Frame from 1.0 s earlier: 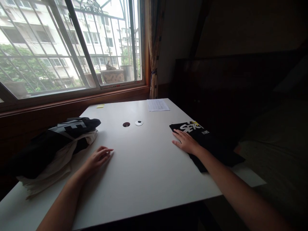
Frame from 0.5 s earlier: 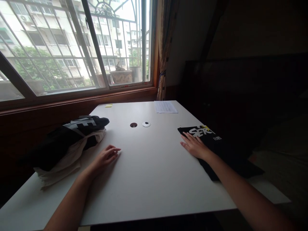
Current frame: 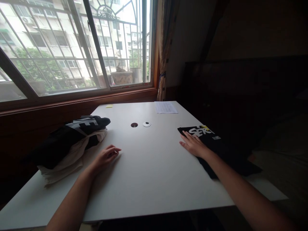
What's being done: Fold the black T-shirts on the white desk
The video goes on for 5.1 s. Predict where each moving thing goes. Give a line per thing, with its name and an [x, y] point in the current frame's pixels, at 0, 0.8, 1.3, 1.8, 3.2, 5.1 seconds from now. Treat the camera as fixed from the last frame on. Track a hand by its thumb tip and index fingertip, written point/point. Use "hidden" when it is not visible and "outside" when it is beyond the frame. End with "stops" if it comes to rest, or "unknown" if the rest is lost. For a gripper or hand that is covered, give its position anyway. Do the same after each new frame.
black Nike T-shirt: [68, 139] [68, 139] [68, 139] hidden [114, 154] [153, 156]
left hand: [118, 153]/[121, 152] [118, 153]/[121, 152] [110, 147]/[114, 145] unknown
right hand: [181, 143]/[180, 135] [162, 153]/[160, 141] [162, 150]/[159, 142] [164, 148]/[160, 144] [165, 148]/[159, 145] [168, 142]/[162, 143]

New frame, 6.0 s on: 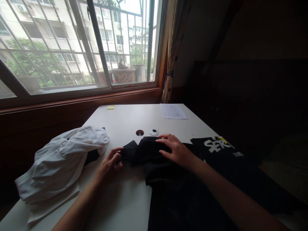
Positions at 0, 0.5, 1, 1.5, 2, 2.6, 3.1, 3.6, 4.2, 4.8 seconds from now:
black Nike T-shirt: [171, 183] [159, 173] [170, 181] [164, 176] [163, 193] [160, 175] [163, 180] [163, 180] [160, 192] [151, 197]
left hand: [120, 161]/[122, 161] [98, 153]/[96, 154] [120, 160]/[121, 152] [125, 167]/[129, 154] [127, 169]/[133, 167] [101, 155]/[97, 156] [105, 153]/[102, 149] [132, 176]/[137, 159] [134, 192]/[143, 197] [115, 209]/[110, 224]
right hand: [162, 151]/[156, 142] [162, 129]/[160, 128] [191, 129]/[190, 130] outside/[135, 223] [148, 159]/[142, 144] [198, 129]/[197, 128] [195, 132]/[199, 134] [151, 222]/[153, 215] [155, 143]/[145, 142] [128, 154]/[125, 156]

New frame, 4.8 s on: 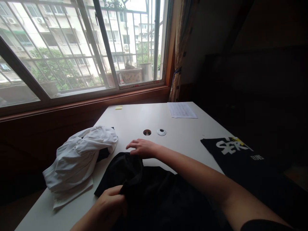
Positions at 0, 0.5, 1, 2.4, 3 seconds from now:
black Nike T-shirt: [159, 196] [152, 184] [157, 190] [172, 176] [159, 174]
left hand: [125, 204]/[120, 217] [108, 155]/[114, 157] [116, 167]/[113, 152] [114, 147]/[117, 144] [116, 138]/[121, 131]
right hand: [135, 153]/[133, 155] [171, 130]/[174, 132] [170, 166]/[165, 159] [246, 133]/[230, 125] [188, 125]/[184, 120]

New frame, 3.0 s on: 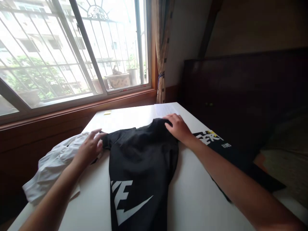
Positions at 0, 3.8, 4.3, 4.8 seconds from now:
black Nike T-shirt: [143, 170] hidden [146, 183] [152, 185]
right hand: [166, 123]/[163, 119] [194, 168]/[190, 164] [173, 150]/[171, 137] [183, 140]/[184, 132]

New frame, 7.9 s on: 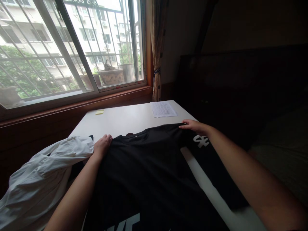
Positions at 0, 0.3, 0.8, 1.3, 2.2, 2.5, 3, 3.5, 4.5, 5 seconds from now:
left hand: [112, 139]/[111, 140] [111, 138]/[111, 139] [115, 138]/[116, 135] [128, 149]/[126, 140] [128, 143]/[127, 135] [127, 144]/[125, 137] [106, 156]/[108, 147] [89, 152]/[90, 144] [105, 151]/[110, 143] [121, 143]/[119, 137]

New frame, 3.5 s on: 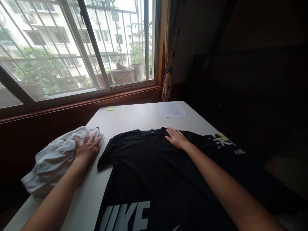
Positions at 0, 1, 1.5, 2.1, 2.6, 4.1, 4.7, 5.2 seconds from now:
left hand: [101, 144]/[102, 137] [116, 144]/[121, 138] [130, 139]/[128, 133] [122, 144]/[120, 137] [121, 143]/[120, 137] [139, 159]/[143, 151] [139, 178]/[145, 164] [138, 180]/[144, 166]
right hand: [166, 137]/[166, 130] [166, 137]/[166, 129] [165, 135]/[164, 128] [167, 137]/[166, 130] [201, 136]/[206, 132] [202, 156]/[200, 155] [211, 149]/[207, 152] [212, 149]/[201, 148]

